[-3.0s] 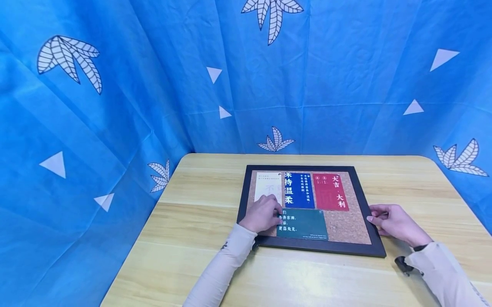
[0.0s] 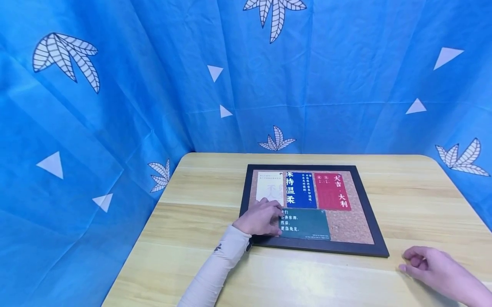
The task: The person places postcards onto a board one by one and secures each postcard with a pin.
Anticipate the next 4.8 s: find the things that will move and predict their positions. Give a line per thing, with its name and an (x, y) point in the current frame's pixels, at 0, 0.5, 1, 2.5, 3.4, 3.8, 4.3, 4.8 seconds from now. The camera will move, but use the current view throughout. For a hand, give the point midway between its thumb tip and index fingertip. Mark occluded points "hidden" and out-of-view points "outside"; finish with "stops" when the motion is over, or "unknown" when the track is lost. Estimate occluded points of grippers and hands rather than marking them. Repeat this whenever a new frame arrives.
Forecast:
right hand: (400, 266) (402, 273) (408, 276) (414, 279) (409, 268) (403, 259) (400, 254) (393, 247)

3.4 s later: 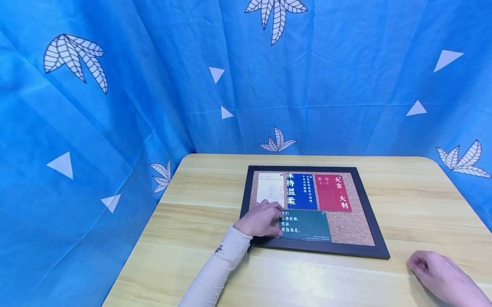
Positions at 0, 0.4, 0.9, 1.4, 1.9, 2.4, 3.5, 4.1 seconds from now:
small metal pushpin: hidden hidden hidden hidden (389, 244) (381, 235) (357, 218) (347, 211)
right hand: (410, 270) (404, 261) (400, 256) (393, 248) (389, 246) (383, 238) (357, 221) (345, 214)

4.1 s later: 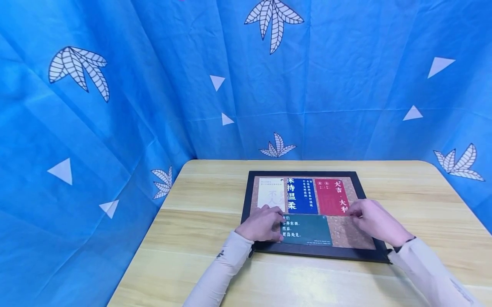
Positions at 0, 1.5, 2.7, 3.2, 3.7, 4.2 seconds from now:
small metal pushpin: (347, 215) (323, 216) (321, 216) (322, 216) (324, 217) hidden
right hand: (346, 219) (323, 219) (319, 218) (320, 219) (324, 221) (325, 224)

